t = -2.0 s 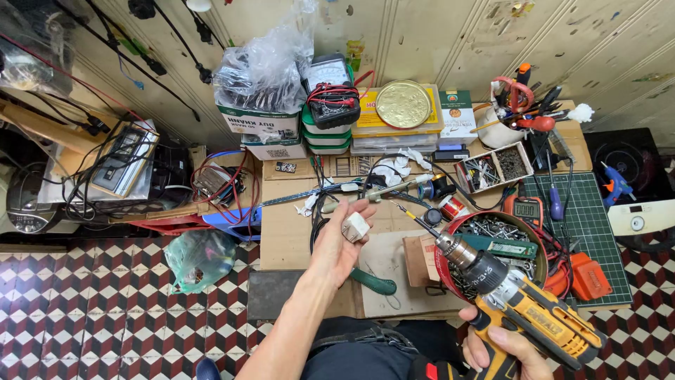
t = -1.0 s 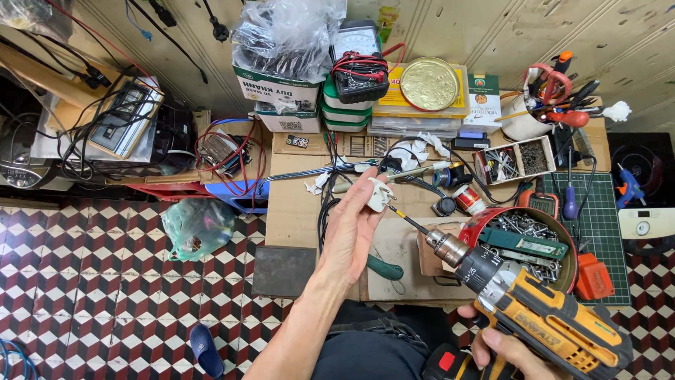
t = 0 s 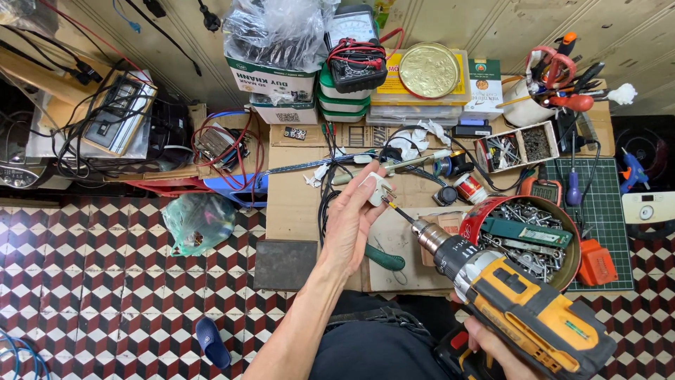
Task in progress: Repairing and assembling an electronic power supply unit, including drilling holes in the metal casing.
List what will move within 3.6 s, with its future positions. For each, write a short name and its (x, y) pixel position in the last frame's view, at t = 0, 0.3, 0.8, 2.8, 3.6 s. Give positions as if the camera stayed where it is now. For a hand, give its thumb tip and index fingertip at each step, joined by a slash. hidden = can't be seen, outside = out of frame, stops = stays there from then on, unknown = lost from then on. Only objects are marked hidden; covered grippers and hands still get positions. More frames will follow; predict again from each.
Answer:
white plug adapter: (378, 189) (376, 193) (376, 192) (383, 191) (361, 209)
yellow and black cordless drill: (517, 304) (506, 307) (510, 301) hidden outside
left hand: (368, 182)/(376, 164) (363, 180)/(376, 172) (363, 181)/(378, 172) (370, 179)/(389, 176) (364, 209)/(356, 197)
right hand: (473, 326)/(484, 292) (463, 327)/(474, 304) (461, 316)/(470, 294) unknown

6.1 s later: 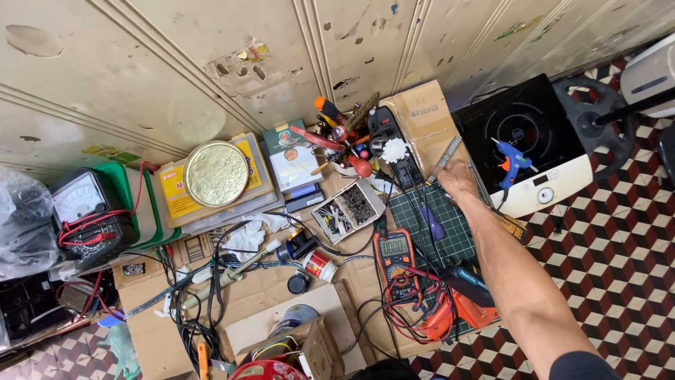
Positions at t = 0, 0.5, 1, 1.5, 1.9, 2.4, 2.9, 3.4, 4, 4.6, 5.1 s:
red round tin of screws: (269, 373) (269, 373) (269, 373) (269, 373) (269, 373) (269, 373) outside outside (111, 352) (141, 371) (141, 371)
slim grey drill bit case: (447, 155) (420, 146) (418, 180) stops
right hand: (433, 169)/(444, 176) (427, 159)/(428, 152) (466, 200)/(464, 192) (444, 349)/(439, 323) outside outside outside outside outside outside outside

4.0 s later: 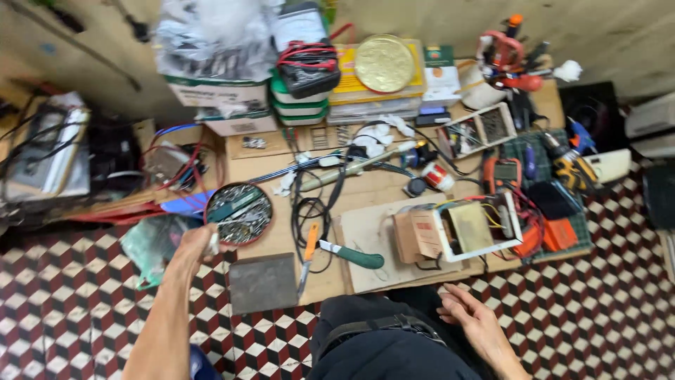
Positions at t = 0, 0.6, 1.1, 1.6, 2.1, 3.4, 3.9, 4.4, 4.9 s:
white plug adapter: (213, 243) (231, 254) (460, 318) (574, 291) (579, 257) (560, 237) (563, 234) (535, 235) (518, 228)
red round tin of screws: (238, 213) (272, 232) stops
transformer power supply in open metal casing: (477, 226) (477, 226) (477, 226) (477, 226) (477, 226) (477, 226) (477, 226) (477, 226) (459, 235)
left hand: (218, 227)/(224, 237) (240, 238)/(236, 245) (453, 290)/(471, 297) (553, 269)/(585, 285) (573, 262)/(575, 258) (546, 280)/(525, 261) (485, 274)/(461, 258) (460, 258)/(429, 244) (478, 244)/(438, 227)
right hand: (447, 300)/(444, 286) (460, 314)/(454, 303) (481, 342)/(477, 297) (565, 311)/(582, 270) (596, 264)/(580, 236) (569, 252)/(560, 225) (567, 253)/(563, 223) (552, 227)/(527, 229) (530, 212)/(512, 231)

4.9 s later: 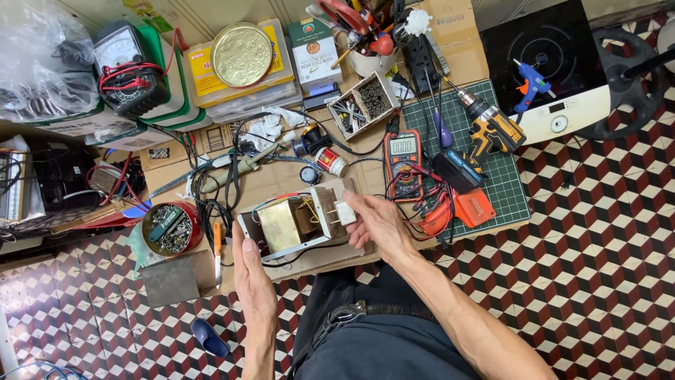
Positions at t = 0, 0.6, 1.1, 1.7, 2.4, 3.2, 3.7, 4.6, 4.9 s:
left hand: (245, 243)/(237, 223) (248, 242)/(241, 220) (250, 229)/(243, 215) (322, 242)/(278, 183) (328, 244)/(302, 186) (334, 244)/(312, 183) (331, 243)/(310, 181) (339, 236)/(328, 236) (340, 234)/(333, 237)
right hand: (350, 195)/(347, 215) (345, 192)/(349, 215) (343, 207)/(338, 203) (342, 229)/(334, 200) (344, 223)/(331, 196) (343, 226)/(332, 200) (347, 151)/(324, 169) (333, 154)/(321, 188) (328, 158)/(319, 189)

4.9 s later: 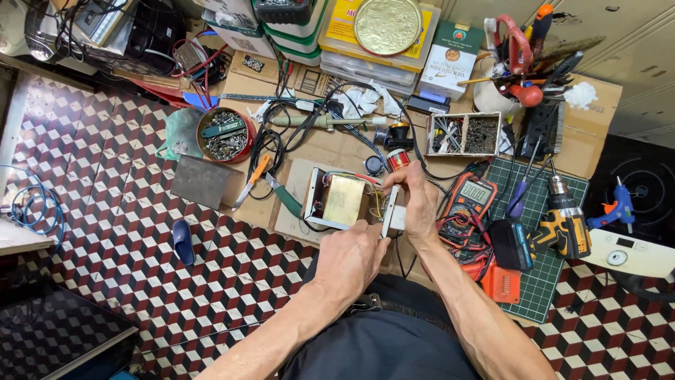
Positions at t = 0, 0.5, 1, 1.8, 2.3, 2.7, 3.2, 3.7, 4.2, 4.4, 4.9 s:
right hand: (418, 165)/(387, 187) (420, 168)/(386, 194) (419, 164)/(387, 194) (428, 164)/(392, 166) (420, 162)/(394, 163) (417, 211)/(402, 210) (398, 222)/(394, 213) (400, 221)/(394, 213) (400, 220)/(401, 208) (400, 219)/(400, 208) (418, 217)/(405, 208)

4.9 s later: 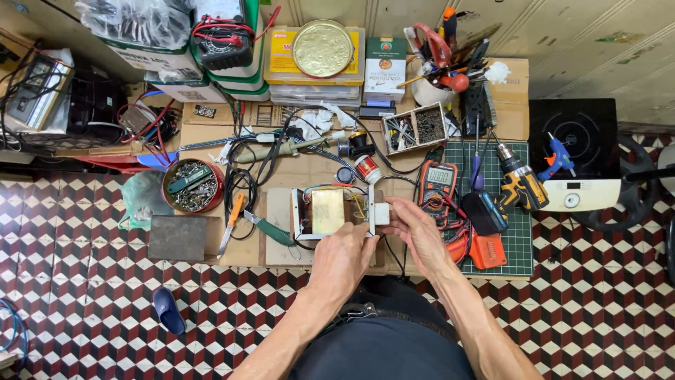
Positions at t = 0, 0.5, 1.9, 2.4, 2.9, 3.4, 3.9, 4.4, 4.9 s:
white plug adapter: (382, 214) (378, 214) (385, 204) (375, 216) (381, 264) (369, 221) hidden hidden hidden
transformer power supply in open metal casing: (332, 212) (331, 213) (340, 201) (330, 213) (330, 246) (318, 212) stops
left hand: (375, 238)/(368, 232) (231, 239)/(222, 224) (279, 183)/(304, 208) (290, 183)/(308, 205) (286, 238)/(294, 214) (262, 214)/(281, 190) (270, 213)/(276, 191) (182, 233)/(194, 234) (151, 225)/(148, 228)
right hand: (399, 206)/(385, 202) (401, 208)/(384, 213) (397, 181)/(378, 196) (366, 179)/(363, 211) (376, 235)/(370, 240) (359, 224)/(365, 200) (361, 210)/(363, 198) (384, 208)/(391, 197) (435, 242)/(440, 237)

